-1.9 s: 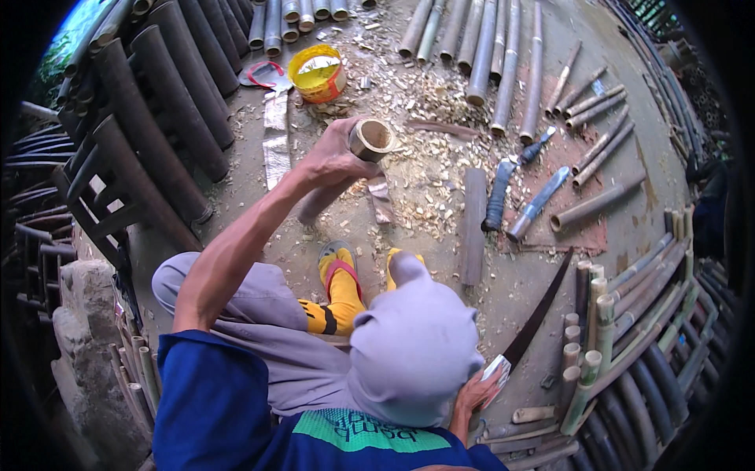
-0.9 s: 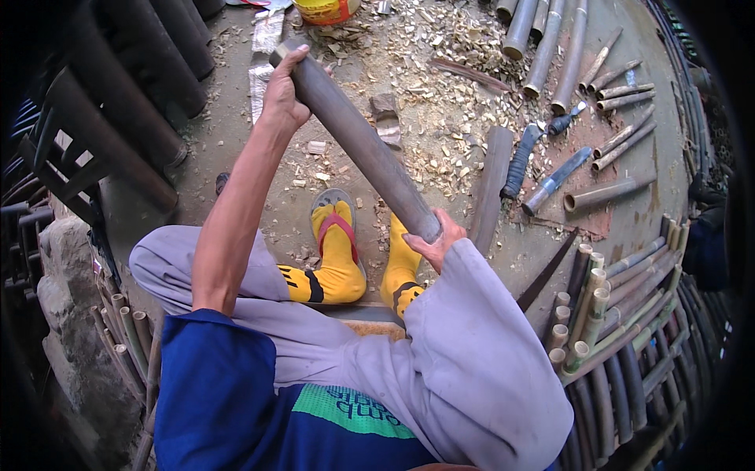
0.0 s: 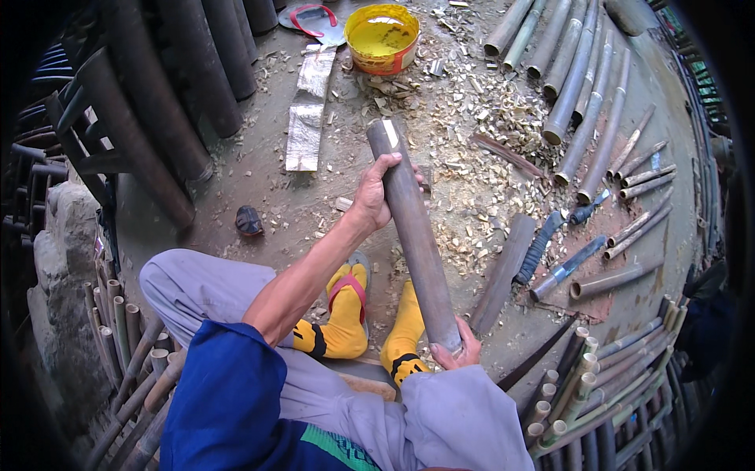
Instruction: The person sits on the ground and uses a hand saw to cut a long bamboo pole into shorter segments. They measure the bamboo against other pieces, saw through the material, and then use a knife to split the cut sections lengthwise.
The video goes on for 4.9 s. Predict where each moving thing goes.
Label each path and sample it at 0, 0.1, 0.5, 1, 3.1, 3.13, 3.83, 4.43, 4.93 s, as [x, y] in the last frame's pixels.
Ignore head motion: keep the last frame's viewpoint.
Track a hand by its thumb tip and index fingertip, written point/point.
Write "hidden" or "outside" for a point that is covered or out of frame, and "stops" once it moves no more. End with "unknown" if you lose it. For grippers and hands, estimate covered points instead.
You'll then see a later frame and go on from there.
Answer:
dark bamboo tube with slotted end: [415, 235] [412, 236] [420, 222] [388, 164] [405, 207] [405, 207] [383, 205] stops
short bamboo tube with round hole: [504, 273] [504, 273] [504, 273] [504, 273] [404, 235] stops
notched wooden block: [423, 179] [423, 179] [421, 179] [417, 179] [500, 173] stops
left hand: [396, 155]/[412, 163] [391, 157]/[409, 166] [432, 199]/[431, 202] [403, 171]/[398, 154] [326, 213]/[360, 186] [328, 215]/[360, 186] [398, 252]/[412, 193] stops
right hand: [429, 346]/[448, 313] [431, 347]/[448, 312] [425, 325]/[442, 292] [407, 213]/[415, 191] [450, 243]/[471, 224] [450, 242]/[471, 224] [452, 243]/[471, 224] [463, 244]/[480, 226] [532, 242]/[550, 237]

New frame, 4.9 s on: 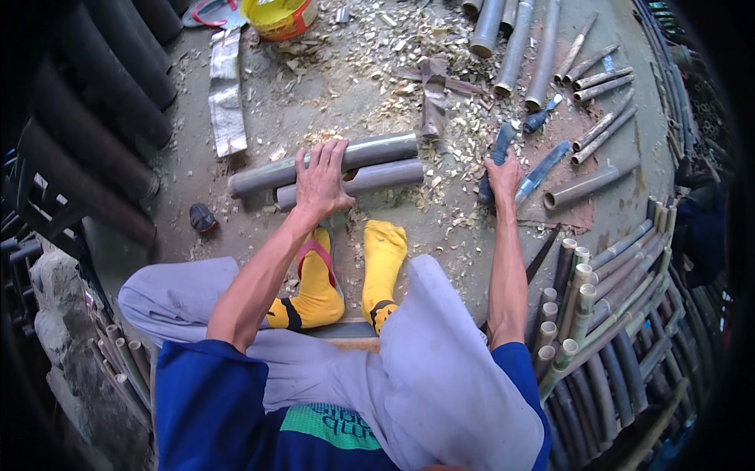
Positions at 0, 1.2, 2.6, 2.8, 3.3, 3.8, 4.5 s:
dark bamboo tube with slotted end: [324, 161] [312, 164] stops
curved knife with wrapped handle: [497, 162] [379, 207] [358, 210] [358, 210] [356, 209] [349, 196] [381, 204]
right hand: [487, 159]/[506, 150] [378, 209]/[375, 179] [354, 211]/[352, 184] [354, 209]/[351, 183] [354, 210]/[352, 182] [343, 183]/[341, 160] [374, 201]/[374, 181]

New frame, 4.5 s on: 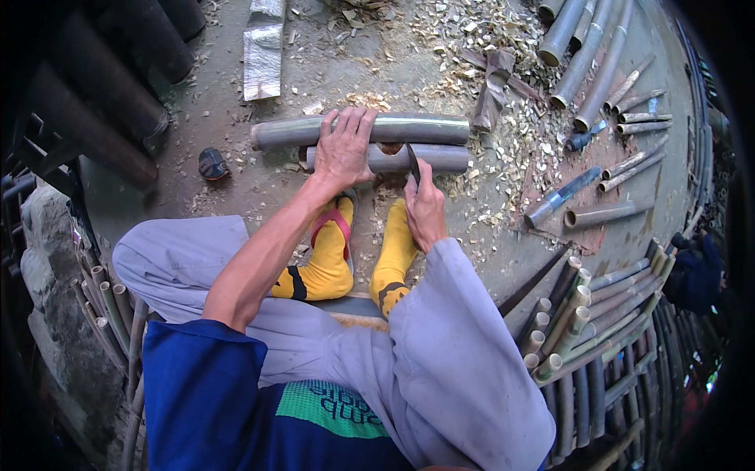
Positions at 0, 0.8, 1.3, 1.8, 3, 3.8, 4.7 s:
dark bamboo tube with slotted end: [360, 128] [367, 126] [371, 130] [391, 137] [298, 83] [290, 102] [290, 102]
short bamboo tube with round hole: [388, 158] [395, 154] [403, 158] [493, 214] [568, 247] [415, 154] [479, 178]
notched wooden block: [492, 89] [492, 89] [492, 89] [492, 89] [492, 89] [441, 96] [437, 111]
curved knife with wrapped handle: [418, 186] [483, 211] [521, 192] stops
left hand: [371, 172]/[376, 111] [362, 168]/[366, 108] [355, 171]/[370, 125] [437, 230]/[456, 186] [332, 127]/[315, 97] [399, 198]/[373, 136] [397, 115]/[413, 87]
right hand: [410, 180]/[416, 160] [485, 193]/[506, 180] [483, 191]/[503, 180] [457, 209]/[461, 191] [525, 247]/[551, 255] [426, 132]/[429, 137] [451, 183]/[471, 161]

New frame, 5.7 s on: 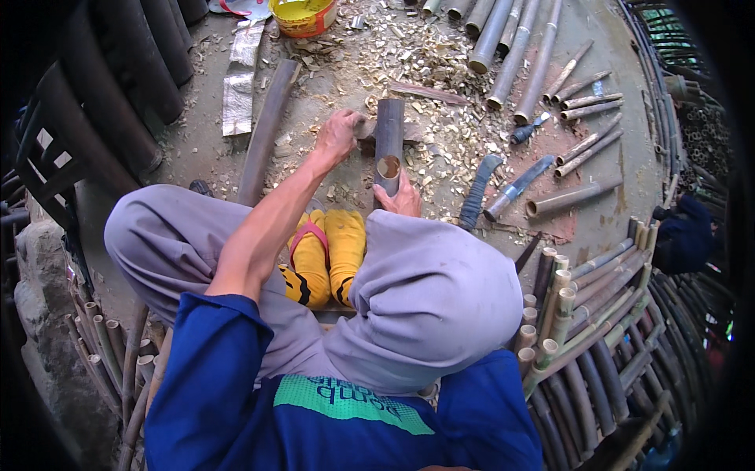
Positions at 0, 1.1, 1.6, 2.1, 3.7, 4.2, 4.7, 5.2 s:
long brownish bamboo pole: [543, 59] [552, 67] [543, 57] [522, 126] [523, 223] [528, 213] [590, 129] [518, 116]
left hand: [351, 131]/[364, 118] [346, 138]/[355, 121] [344, 143]/[353, 125] [418, 116]/[411, 92] [584, 368]/[619, 270] [448, 195]/[446, 163] [530, 222]/[531, 163] [404, 207]/[401, 190]
right hand: [377, 188]/[401, 165] [513, 122]/[526, 116] [526, 113]/[514, 104] [428, 236]/[448, 220] unknown

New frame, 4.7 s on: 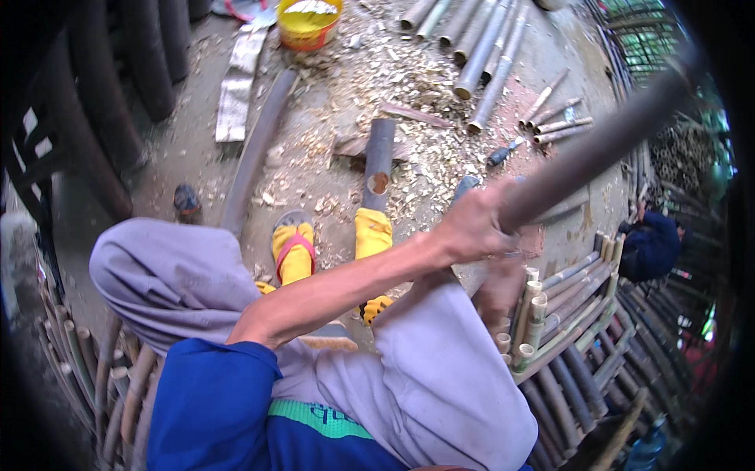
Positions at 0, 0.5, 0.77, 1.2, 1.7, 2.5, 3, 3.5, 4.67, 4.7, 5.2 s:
dark bamboo tube with slotted end: [256, 150] [256, 150] [256, 150] [256, 150] [266, 144] [308, 148] [359, 148] [380, 196] [386, 202] stops
short bamboo tube with round hole: [377, 180] [377, 180] [377, 180] [377, 180] [377, 180] [396, 186] [449, 135] stops
long brownish bamboo pole: [572, 165] [502, 147] [521, 121] [520, 113] stops
long grey bamboo pole: [500, 71] [500, 71] [500, 71] [500, 71] [500, 71] [500, 71] [500, 71] [500, 71] [563, 125] [570, 126] [608, 192]
left hand: [517, 244]/[519, 192] [395, 227]/[392, 210] [379, 226]/[377, 211] [189, 223]/[191, 162] [260, 188]/[240, 167] [288, 197]/[282, 171] [349, 201]/[344, 181] [341, 230]/[341, 214] [342, 217]/[343, 205] [344, 216]/[346, 204] [490, 144]/[548, 99]
right hand: [534, 239]/[544, 221] [440, 227]/[450, 224] [494, 176]/[508, 174] [401, 256]/[405, 246] [556, 253]/[559, 240] [382, 209]/[407, 186] [412, 172]/[438, 156] [370, 215]/[389, 214] [547, 190]/[550, 188] [554, 203]/[559, 199] [651, 400]/[667, 397]

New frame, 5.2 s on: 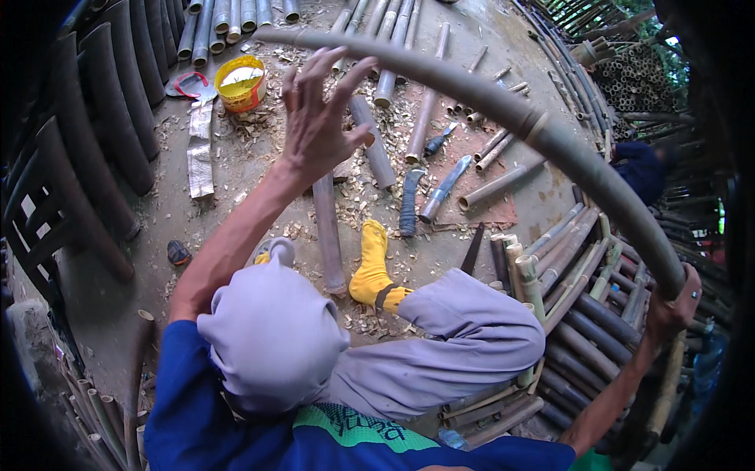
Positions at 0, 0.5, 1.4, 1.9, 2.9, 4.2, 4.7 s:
long grey bamboo pole: [507, 112] [272, 77] [197, 132] [181, 80] [315, 119] [283, 183] [295, 187]
straight machete with blue-grey handle: [446, 188] [446, 188] [446, 188] [448, 190] [348, 164] [398, 176] [376, 184]
left hand: [367, 119]/[369, 61] [298, 105]/[282, 94] [262, 171]/[252, 155] [197, 29]/[208, 22] [324, 168]/[304, 157] [312, 188]/[296, 175] [321, 196]/[308, 182]
right hand: [670, 275]/[685, 260] [648, 263]/[664, 246] [425, 278]/[429, 268] [426, 201]/[447, 207] [329, 216]/[339, 204] [382, 221]/[397, 208] [413, 209]/[413, 196]

